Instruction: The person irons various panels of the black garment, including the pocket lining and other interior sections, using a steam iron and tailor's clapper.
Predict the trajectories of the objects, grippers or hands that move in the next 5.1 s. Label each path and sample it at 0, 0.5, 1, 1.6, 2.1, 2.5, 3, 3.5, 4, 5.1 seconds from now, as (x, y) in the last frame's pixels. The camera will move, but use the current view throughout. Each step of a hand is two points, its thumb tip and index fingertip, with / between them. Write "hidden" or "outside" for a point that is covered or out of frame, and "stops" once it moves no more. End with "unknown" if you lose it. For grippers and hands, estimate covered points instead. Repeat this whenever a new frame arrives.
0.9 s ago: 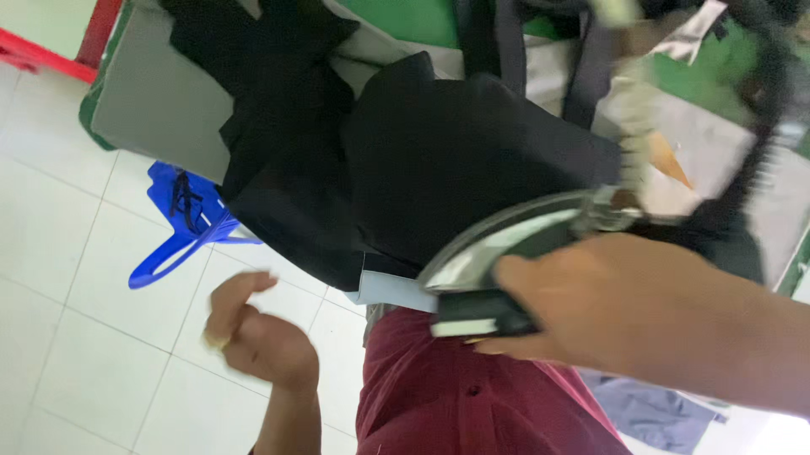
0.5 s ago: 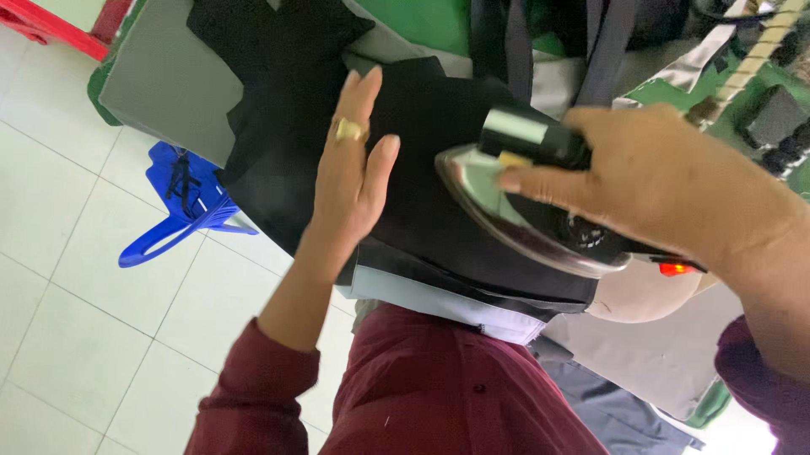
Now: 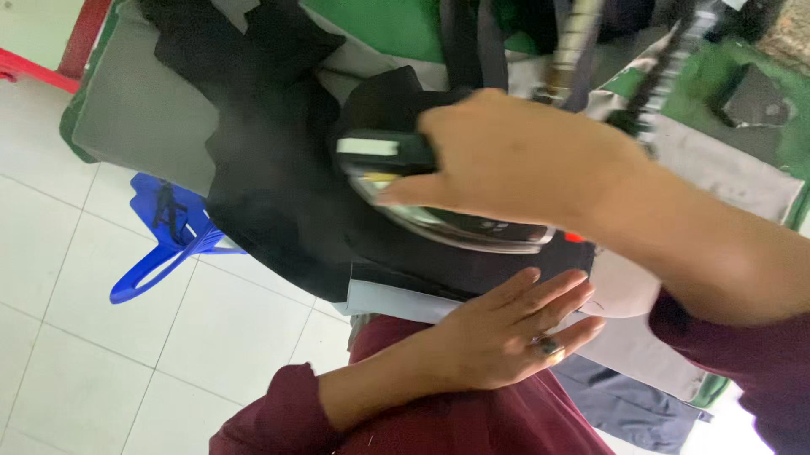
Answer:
steam iron with black handle: (466, 202) (529, 233) (633, 200) (566, 145) (680, 169) (699, 196) (555, 259) (420, 238) (598, 253) outside
left hand: (565, 352)/(590, 327) (486, 332)/(492, 312) (382, 156)/(367, 112) (370, 140)/(356, 80) (386, 141)/(373, 90) (366, 136)/(380, 104) (378, 208)/(370, 159) (447, 343)/(442, 323) (448, 325)/(444, 305) (381, 263)/(372, 247)
right hand: (382, 200)/(460, 178) (432, 226)/(507, 210) (569, 141)/(658, 155) (503, 136)/(519, 128) (580, 139)/(665, 153) (656, 149)/(736, 172) (496, 245)/(576, 237) (307, 234)/(413, 218) (479, 211)/(562, 210) outside

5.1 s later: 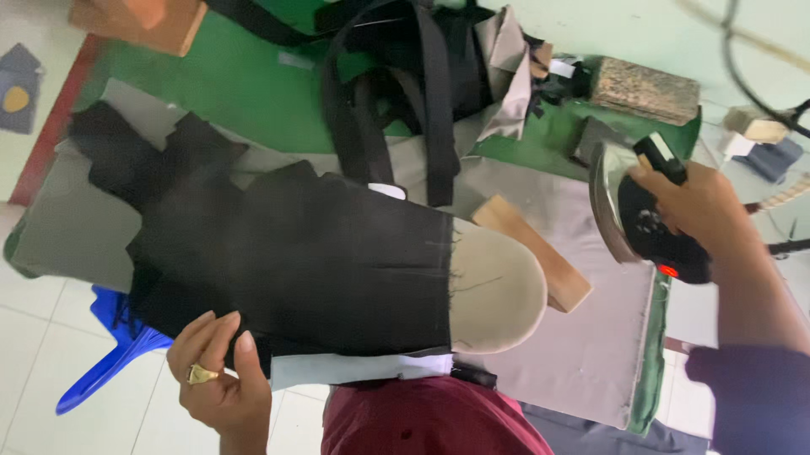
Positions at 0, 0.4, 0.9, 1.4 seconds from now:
steam iron with black handle: (639, 215) (614, 197) (583, 209) (583, 209)
wooden tailor's clapper: (534, 250) (534, 250) (526, 197) (349, 272)
left hand: (243, 342)/(235, 328) (252, 315)/(244, 300) (243, 282)/(226, 251) (240, 259)/(241, 223)
right hand: (635, 176)/(674, 226) (629, 156)/(657, 162) (535, 238)/(554, 186) (376, 301)/(348, 256)

